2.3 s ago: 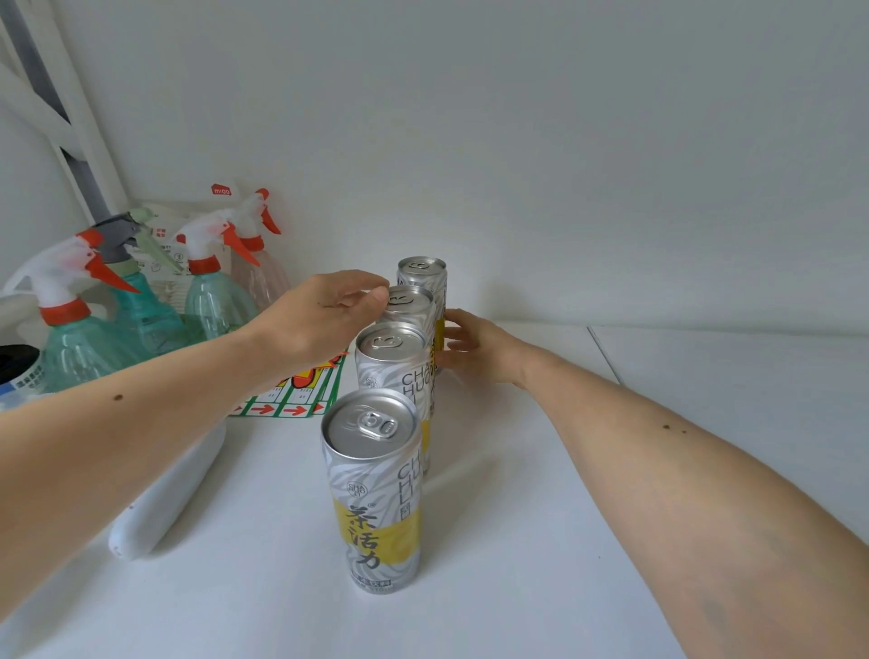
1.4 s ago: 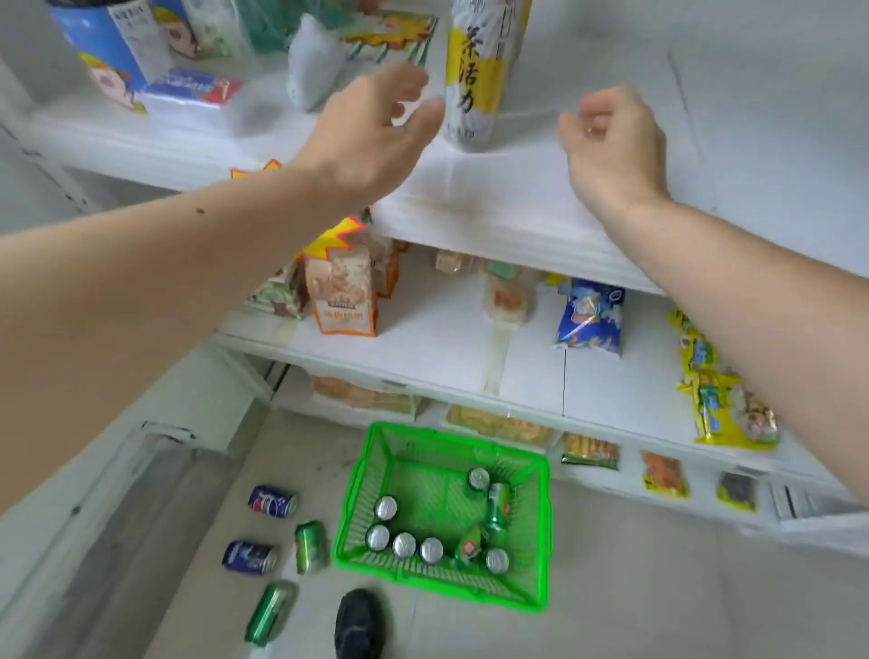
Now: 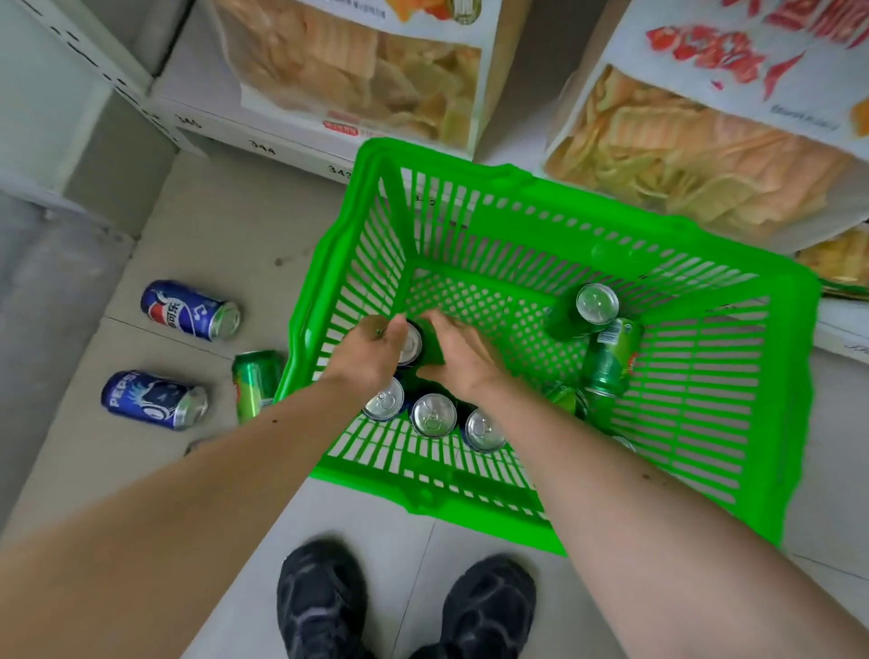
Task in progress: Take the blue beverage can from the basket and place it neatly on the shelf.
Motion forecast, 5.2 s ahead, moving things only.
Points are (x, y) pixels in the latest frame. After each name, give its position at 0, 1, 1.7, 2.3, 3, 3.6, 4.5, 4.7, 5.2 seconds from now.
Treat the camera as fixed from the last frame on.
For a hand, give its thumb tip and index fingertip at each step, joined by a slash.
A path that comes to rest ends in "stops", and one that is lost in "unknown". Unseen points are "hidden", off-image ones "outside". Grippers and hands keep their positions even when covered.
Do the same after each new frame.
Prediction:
left hand: (401, 312)/(392, 322) (544, 8)/outside unknown
right hand: (421, 372)/(426, 310) (659, 113)/outside unknown

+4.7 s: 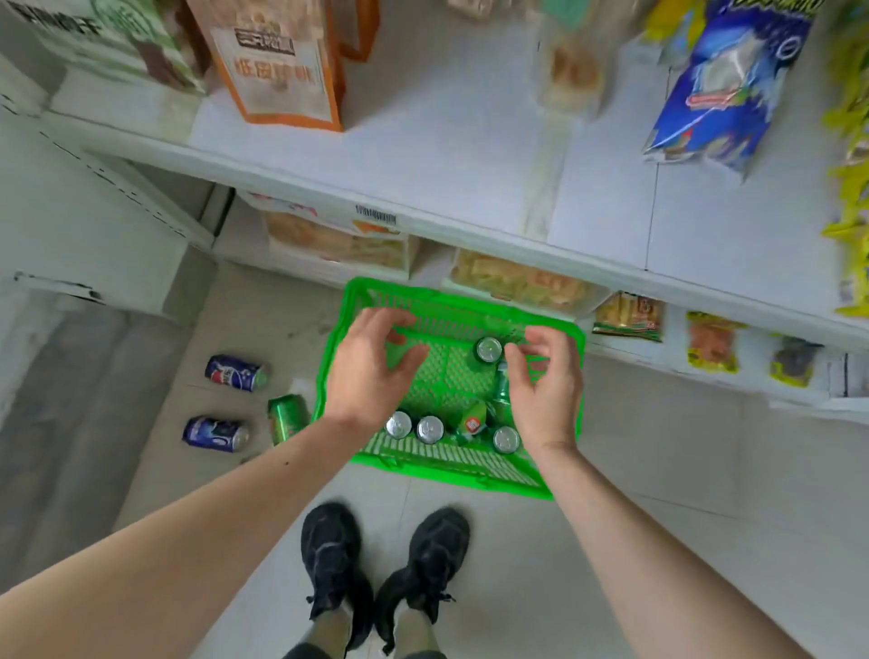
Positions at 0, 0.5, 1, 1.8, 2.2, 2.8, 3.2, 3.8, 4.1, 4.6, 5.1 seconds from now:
blue Pepsi can: (430, 428) (430, 428) (435, 412) (569, 211) hidden hidden hidden hidden hidden hidden hidden
left hand: (421, 346)/(413, 322) (421, 379)/(417, 365) (416, 381)/(413, 368) (560, 328)/(525, 233) unknown
right hand: (511, 346)/(526, 335) (456, 415)/(448, 385) (430, 434)/(429, 398) (574, 184)/(577, 184) unknown

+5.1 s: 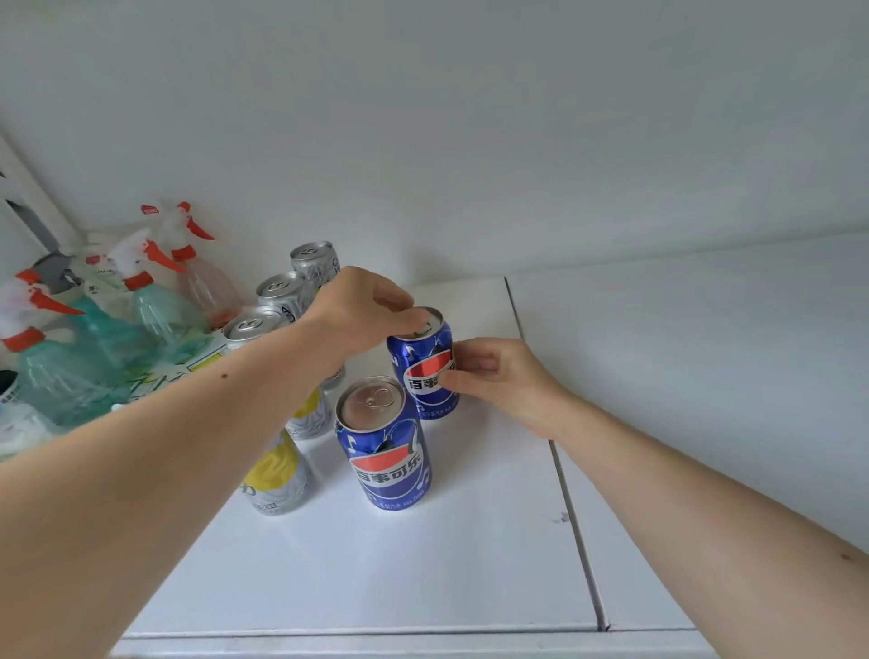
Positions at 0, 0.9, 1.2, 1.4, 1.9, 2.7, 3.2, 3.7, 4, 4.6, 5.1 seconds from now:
blue Pepsi can: (424, 364) (395, 353) stops
left hand: (427, 315)/(416, 303) (410, 275)/(401, 266) (402, 372)/(403, 349) (316, 611)/(342, 567) outside outside outside outside outside outside outside
right hand: (443, 380)/(439, 356) (442, 357)/(448, 348) (459, 439)/(450, 450) (410, 608)/(402, 612) outside outside outside outside outside outside outside

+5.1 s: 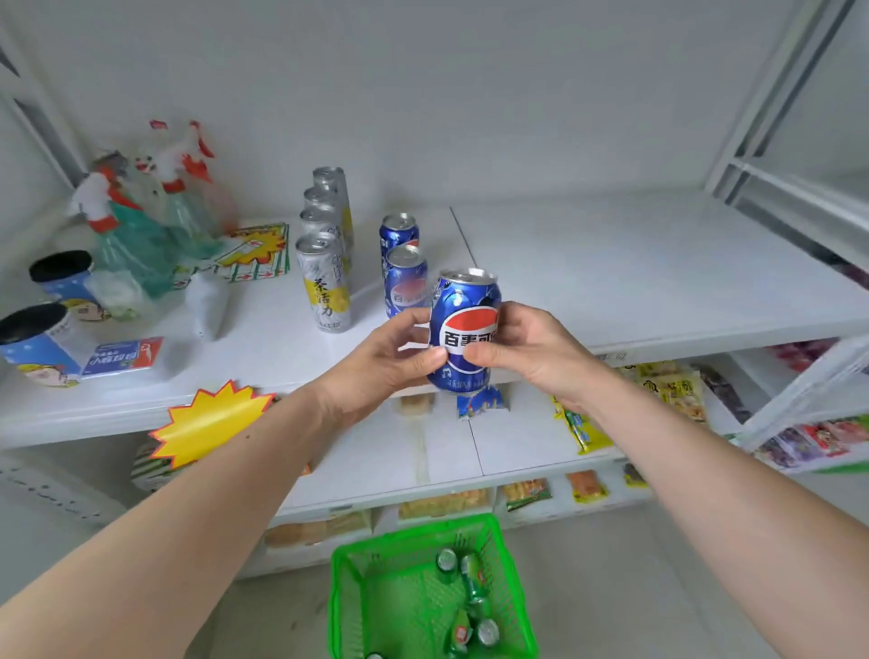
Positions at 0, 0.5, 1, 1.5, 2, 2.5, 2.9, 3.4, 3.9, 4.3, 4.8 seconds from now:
blue Pepsi can: (463, 330) (494, 258) (459, 218) (416, 217) (406, 218) (400, 210) stops
left hand: (451, 356)/(452, 326) (475, 235)/(479, 225) (464, 189)/(452, 187) (421, 198)/(413, 193) (412, 194)/(399, 191) (402, 183)/(385, 172) (400, 179)/(385, 168) (406, 234)/(404, 226) (340, 443)/(343, 429) (299, 575)/(302, 563) (358, 635)/(361, 642)
right hand: (463, 357)/(463, 325) (483, 280)/(487, 249) (447, 228)/(452, 212) (407, 229)/(408, 211) (408, 232)/(400, 219) (408, 231)/(412, 214) (435, 231)/(433, 225) (453, 280)/(446, 283) (398, 446)/(391, 442) (349, 555)/(347, 549) (380, 647)/(386, 638)

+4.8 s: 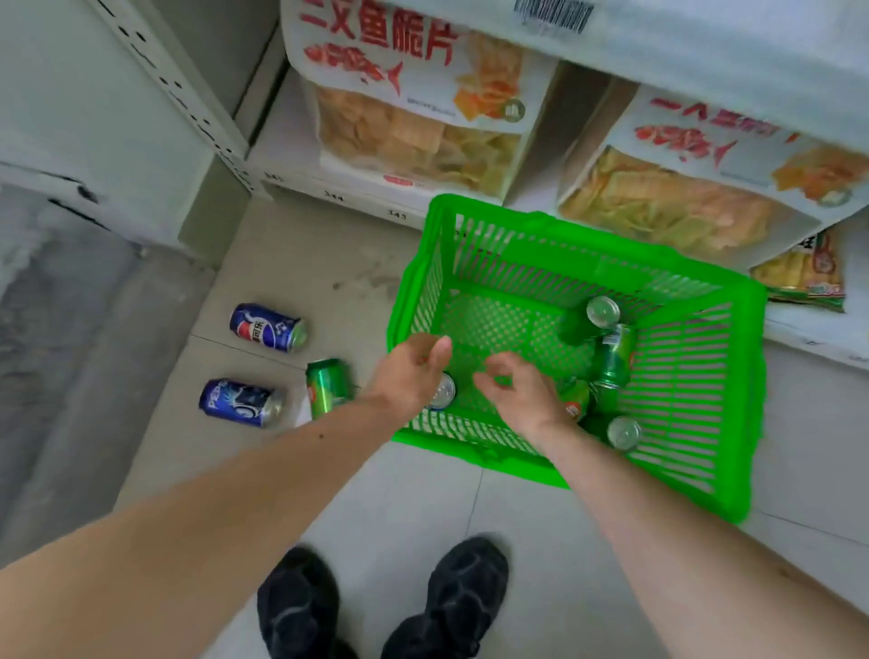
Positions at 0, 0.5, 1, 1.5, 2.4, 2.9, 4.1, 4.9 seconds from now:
blue Pepsi can: (441, 390) (444, 397) (488, 343) outside hidden hidden hidden hidden
left hand: (450, 338)/(447, 350) (453, 346)/(436, 360) (456, 355)/(474, 327) outside unknown
right hand: (474, 372)/(482, 364) (446, 377)/(442, 372) (500, 331)/(490, 323) outside unknown

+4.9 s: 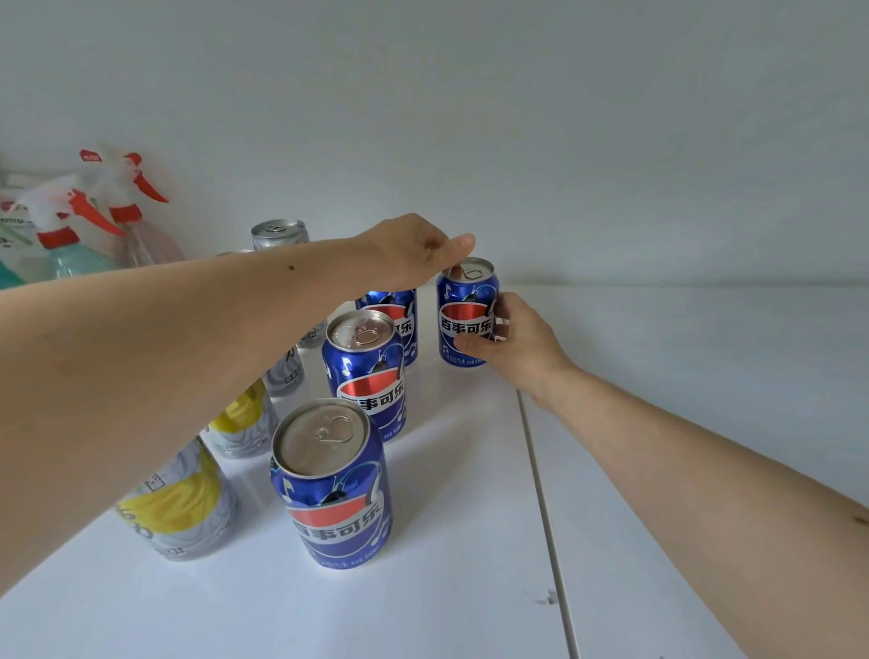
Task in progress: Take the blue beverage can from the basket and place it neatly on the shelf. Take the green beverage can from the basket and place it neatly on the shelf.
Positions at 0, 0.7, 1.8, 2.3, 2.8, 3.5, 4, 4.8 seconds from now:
left hand: (477, 235)/(455, 261) (386, 287)/(400, 283) outside outside outside outside outside unknown
right hand: (452, 342)/(480, 300) (510, 439)/(529, 402) outside outside outside outside outside unknown

